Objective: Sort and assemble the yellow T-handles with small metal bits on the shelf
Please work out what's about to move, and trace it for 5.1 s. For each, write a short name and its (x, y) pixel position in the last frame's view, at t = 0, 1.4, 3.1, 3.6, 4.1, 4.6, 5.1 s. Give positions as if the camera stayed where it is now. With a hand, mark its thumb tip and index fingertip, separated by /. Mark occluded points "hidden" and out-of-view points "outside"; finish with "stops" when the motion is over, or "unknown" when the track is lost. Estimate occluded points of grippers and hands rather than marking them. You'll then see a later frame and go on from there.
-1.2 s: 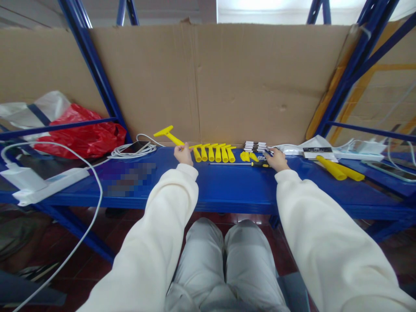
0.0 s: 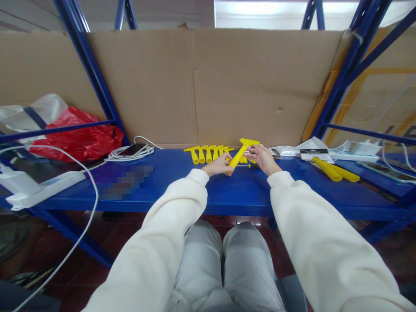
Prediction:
yellow T-shaped scraper handle: (239, 155) (223, 156) (224, 160) stops
flat metal blade: (267, 158) (267, 158) (267, 158) (271, 157) (255, 155) (238, 154) (237, 155)
left hand: (235, 171)/(233, 160) (224, 156)/(224, 153) (226, 160)/(225, 157) (227, 160)/(225, 157) (227, 161)/(226, 157) stops
right hand: (251, 142)/(253, 145) (261, 159)/(260, 161) unknown

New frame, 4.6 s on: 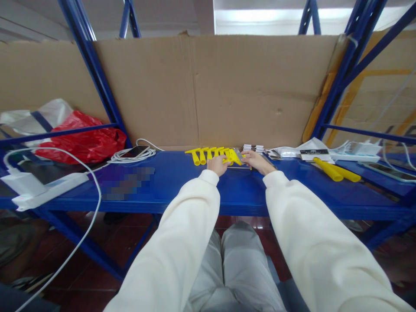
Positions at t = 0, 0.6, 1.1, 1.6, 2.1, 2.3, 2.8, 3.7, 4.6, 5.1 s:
black and yellow screwdriver: (251, 168) (251, 168) hidden hidden hidden hidden hidden hidden (269, 168) (276, 169)
left hand: (228, 162)/(227, 159) (229, 162)/(229, 160) (229, 163)/(229, 160) (230, 165)/(234, 156) (227, 166)/(236, 157) (227, 167)/(237, 158) (227, 166)/(236, 158) stops
right hand: (239, 162)/(240, 155) (240, 161)/(245, 162) (238, 162)/(243, 162) (239, 160)/(243, 160) (237, 161)/(241, 161) (236, 162)/(241, 161) (238, 162)/(239, 162) (238, 162)/(238, 162) (266, 164)/(264, 166) (252, 163)/(255, 161)

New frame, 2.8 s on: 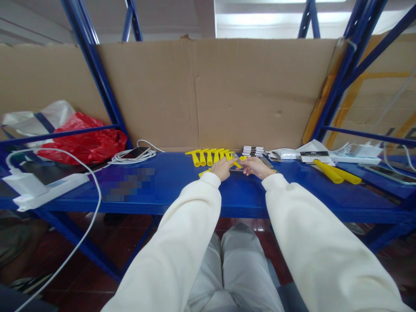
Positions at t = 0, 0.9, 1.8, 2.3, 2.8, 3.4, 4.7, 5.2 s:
small yellow clamp plate: hidden hidden hidden (252, 161) (252, 161) (256, 159) (247, 155) (240, 162)
right hand: (238, 163)/(239, 163) (237, 163)/(238, 163) (266, 165)/(264, 168) (252, 164)/(255, 163) (257, 165)/(256, 162) (261, 160)/(260, 159) (240, 150)/(250, 155) (233, 158)/(243, 161)

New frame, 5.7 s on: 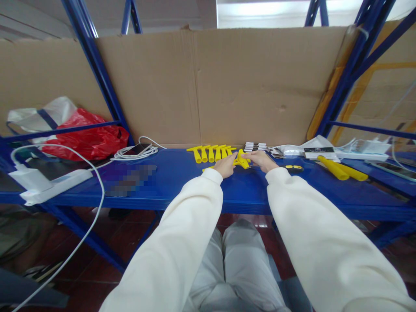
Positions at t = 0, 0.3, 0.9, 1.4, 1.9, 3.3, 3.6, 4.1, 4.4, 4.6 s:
left hand: (232, 166)/(237, 153) (232, 166)/(238, 152) (233, 164)/(240, 158) (234, 163)/(241, 156) (234, 164)/(240, 156) (234, 166)/(241, 160) stops
right hand: (234, 155)/(244, 158) (233, 155)/(246, 157) (237, 154)/(248, 153) (259, 151)/(261, 152) (263, 160)/(257, 159) (241, 149)/(240, 151) (242, 157)/(242, 158) (242, 157)/(240, 159) (242, 156)/(241, 157) (241, 155)/(242, 150)

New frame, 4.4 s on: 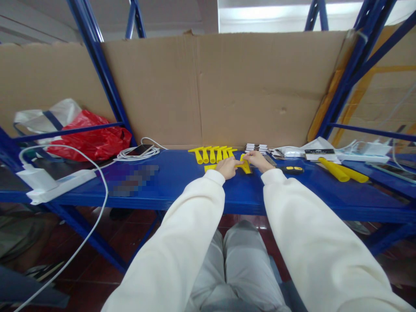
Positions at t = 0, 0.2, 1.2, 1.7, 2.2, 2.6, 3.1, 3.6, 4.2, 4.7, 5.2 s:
yellow T-shaped scraper handle: (231, 166) (232, 166) (225, 166) (224, 165) (224, 167) (224, 167) (224, 167) (224, 167) (224, 167) (224, 167) (232, 154)
small yellow clamp plate: (245, 163) (245, 162) (239, 163) (237, 159) (238, 163) (239, 163) (239, 163) (239, 163) (239, 163) (239, 163) (242, 147)
left hand: (235, 168)/(243, 163) (235, 167)/(243, 163) (230, 166)/(236, 157) (230, 164)/(235, 157) (231, 168)/(238, 161) (232, 168)/(239, 161) (232, 168)/(239, 161) (232, 168)/(239, 161) (232, 168)/(239, 161) (232, 168)/(239, 161) (240, 155)/(243, 151)
right hand: (243, 157)/(242, 159) (242, 157)/(243, 151) (232, 161)/(238, 161) (237, 152)/(240, 155) (267, 162)/(262, 160) (268, 162)/(264, 161) (268, 163)/(265, 161) (266, 162)/(261, 161) (267, 162)/(264, 159) (262, 161)/(260, 161) (259, 157)/(254, 157)

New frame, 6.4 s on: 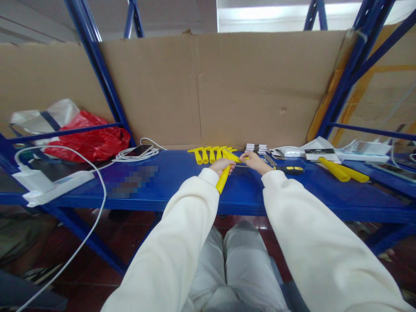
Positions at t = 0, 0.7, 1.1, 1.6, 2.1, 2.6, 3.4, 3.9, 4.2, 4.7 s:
yellow T-shaped scraper handle: (226, 172) (226, 173) (226, 172) (226, 172) (226, 173) (226, 171) (224, 172) (222, 172) (215, 172) (211, 171)
black and yellow screwdriver: (280, 169) (280, 169) (280, 169) (280, 169) (280, 169) (280, 169) (275, 168) (273, 153) (274, 147) (278, 154)
left hand: (237, 165)/(234, 162) (238, 166)/(235, 162) (238, 164)/(235, 162) (242, 163)/(236, 161) (242, 163)/(236, 160) (239, 161)/(235, 159) (231, 161)/(229, 158) (229, 161)/(227, 157) (223, 162)/(221, 158) (219, 162)/(218, 157)
right hand: (240, 159)/(240, 161) (237, 159)/(240, 159) (237, 157)/(241, 154) (237, 157)/(242, 153) (237, 156)/(241, 153) (237, 155)/(240, 157) (288, 173)/(289, 170) (287, 146)/(296, 148) (290, 133)/(296, 139) (296, 137)/(293, 142)

